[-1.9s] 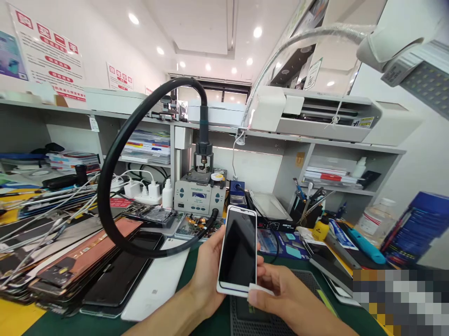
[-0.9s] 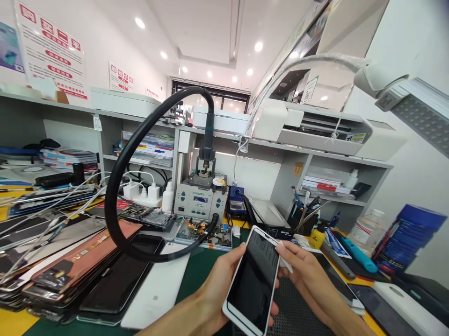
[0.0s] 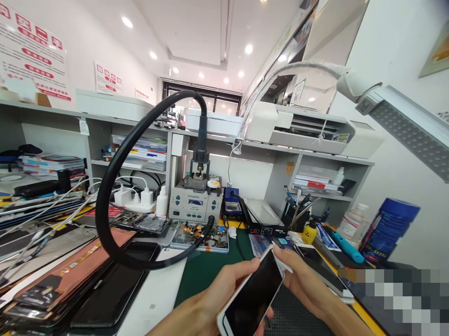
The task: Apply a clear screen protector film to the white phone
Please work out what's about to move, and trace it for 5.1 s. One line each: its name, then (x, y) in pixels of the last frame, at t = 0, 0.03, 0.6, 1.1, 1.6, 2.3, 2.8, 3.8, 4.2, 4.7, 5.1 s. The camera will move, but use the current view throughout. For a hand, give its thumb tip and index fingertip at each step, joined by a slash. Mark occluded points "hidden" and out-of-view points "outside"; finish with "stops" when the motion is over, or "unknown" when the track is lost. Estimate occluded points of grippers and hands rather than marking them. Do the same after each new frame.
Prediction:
white smartphone: (254, 296) (254, 296) (255, 291) (257, 279) (248, 270) (235, 255) (242, 264) (253, 287) (260, 296) (254, 288) (253, 285)
small white cleaning wipe: (283, 260) (283, 261) (272, 266) (257, 286) (252, 307) (258, 289) (265, 271) (279, 245) (280, 250) (268, 262) (265, 274)
left hand: (252, 254)/(274, 311) (252, 252)/(274, 307) (261, 249)/(271, 284) (261, 249)/(267, 274) (244, 238)/(256, 256) (226, 228)/(250, 246) (236, 233)/(255, 243) (251, 252)/(280, 280) (259, 261)/(279, 289) (261, 255)/(272, 274) (259, 254)/(267, 270)
right hand: (272, 246)/(268, 264) (271, 245)/(268, 266) (267, 251)/(262, 267) (253, 288)/(243, 265) (248, 323)/(241, 252) (251, 297)/(256, 307) (255, 264)/(269, 288) (276, 244)/(285, 264) (276, 246)/(275, 264) (265, 254)/(262, 243) (256, 265)/(254, 270)

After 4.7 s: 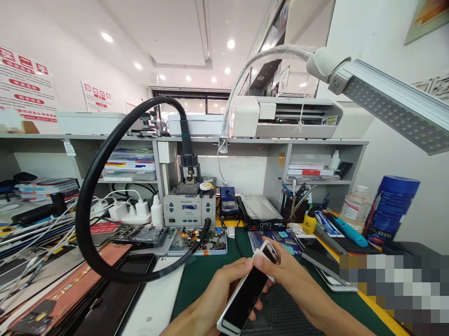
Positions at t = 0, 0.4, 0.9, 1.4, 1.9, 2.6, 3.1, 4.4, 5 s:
white smartphone: (247, 289) (245, 287) (242, 272) (239, 271) (230, 259) (232, 259) (236, 265) (241, 282) (242, 286)
small white cleaning wipe: (261, 260) (256, 274) (241, 302) (239, 314) (243, 298) (258, 299) (262, 267) (272, 240) (273, 240)
left hand: (252, 255)/(266, 273) (249, 253)/(260, 269) (241, 249)/(251, 255) (230, 243)/(248, 251) (217, 236)/(244, 245) (221, 231)/(248, 243) (231, 238)/(252, 246) (234, 241)/(268, 263) (236, 243)/(270, 270)
right hand: (255, 253)/(257, 241) (245, 266)/(247, 270) (233, 314)/(234, 260) (229, 335)/(227, 268) (232, 305)/(237, 308) (242, 288)/(251, 328) (253, 258)/(264, 279) (270, 237)/(274, 258) (269, 240)/(276, 257)

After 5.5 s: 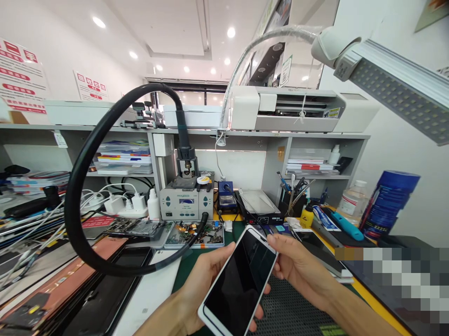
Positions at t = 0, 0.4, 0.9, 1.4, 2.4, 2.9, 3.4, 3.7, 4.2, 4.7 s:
white smartphone: (240, 283) (245, 289) (246, 293) (247, 295) (244, 296) (244, 293) (243, 290) (243, 289) (245, 281) (245, 274)
small white cleaning wipe: (270, 235) (265, 240) (266, 242) (277, 246) (273, 249) (267, 252) (265, 255) (262, 262) (257, 272) (255, 278)
left hand: (234, 241)/(270, 273) (238, 248)/(275, 292) (244, 254)/(272, 295) (250, 258)/(263, 279) (254, 256)/(265, 278) unknown
right hand: (266, 236)/(272, 253) (263, 237)/(270, 257) (265, 239)/(265, 260) (265, 239)/(259, 256) (259, 245)/(253, 246) (253, 250)/(250, 245) (249, 255)/(250, 257) (248, 263)/(247, 260) (243, 288)/(235, 255) (242, 296)/(233, 257)

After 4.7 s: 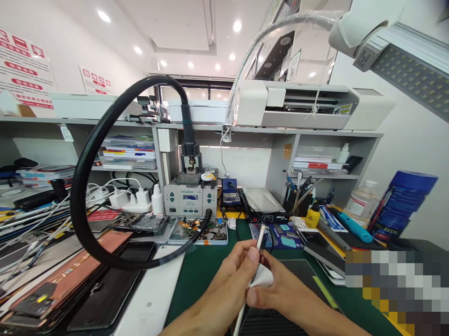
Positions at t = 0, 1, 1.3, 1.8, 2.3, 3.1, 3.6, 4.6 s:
white smartphone: (252, 273) (242, 266) (240, 264) (234, 254) (231, 254) (231, 253) (229, 253) (241, 261)
small white cleaning wipe: (262, 277) (253, 297) (251, 300) (256, 289) (251, 290) (246, 276) (247, 276) (259, 253)
left hand: (256, 246)/(265, 245) (237, 232)/(244, 228) (233, 227)/(244, 232) (216, 223)/(247, 236) (216, 226)/(245, 237) (218, 225)/(248, 236) (215, 225)/(245, 236) (231, 227)/(258, 241)
right hand: (249, 296)/(238, 255) outside/(227, 299) outside/(226, 302) (236, 302)/(239, 302) (246, 276)/(251, 295) (245, 264)/(249, 296) (243, 270)/(250, 296) (256, 248)/(266, 264)

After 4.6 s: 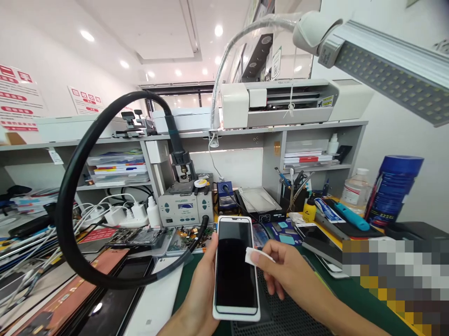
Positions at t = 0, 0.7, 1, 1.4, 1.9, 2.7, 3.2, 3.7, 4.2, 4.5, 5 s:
white smartphone: (235, 267) (245, 279) (246, 282) (250, 287) (243, 283) (249, 279) (245, 281) (241, 275) (231, 269) (226, 264) (225, 258)
small white cleaning wipe: (254, 256) (270, 239) (266, 238) (264, 236) (265, 233) (269, 244) (259, 260) (251, 281) (232, 315) (231, 313) (234, 308)
left hand: (223, 233)/(251, 244) (235, 245)/(273, 263) (236, 247)/(272, 278) (246, 251)/(272, 281) (249, 251)/(261, 252) (257, 260)/(253, 245) (248, 253)/(247, 239) (246, 246)/(244, 239) (231, 237)/(231, 230) (222, 233)/(224, 227) (211, 229)/(230, 239)
right hand: (249, 252)/(262, 266) (267, 229)/(265, 250) (265, 233)/(274, 252) (263, 232)/(269, 253) (263, 231)/(258, 239) (264, 235)/(272, 257) (251, 253)/(267, 275) (238, 278)/(257, 294) (226, 313)/(254, 326) (226, 311)/(255, 326) (227, 308)/(253, 333)

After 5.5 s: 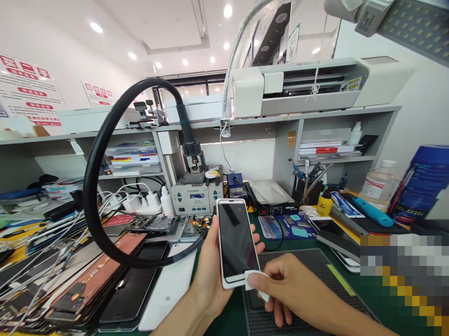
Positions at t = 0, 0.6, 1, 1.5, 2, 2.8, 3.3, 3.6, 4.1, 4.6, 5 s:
white smartphone: (237, 241) (239, 246) (246, 256) (258, 272) (274, 280) (294, 295) (296, 294) (291, 295) (270, 282) (268, 277) (260, 271)
small white cleaning wipe: (255, 282) (268, 287) (263, 304) (274, 271) (309, 255) (293, 257) (288, 255) (286, 253) (290, 238) (283, 237) (263, 262)
left hand: (219, 214)/(249, 222) (230, 220)/(237, 223) unknown
right hand: (247, 274)/(265, 301) (259, 283)/(276, 308) (261, 314)/outside (268, 271)/(285, 306) (298, 240)/(320, 300) (283, 243)/(303, 269) unknown

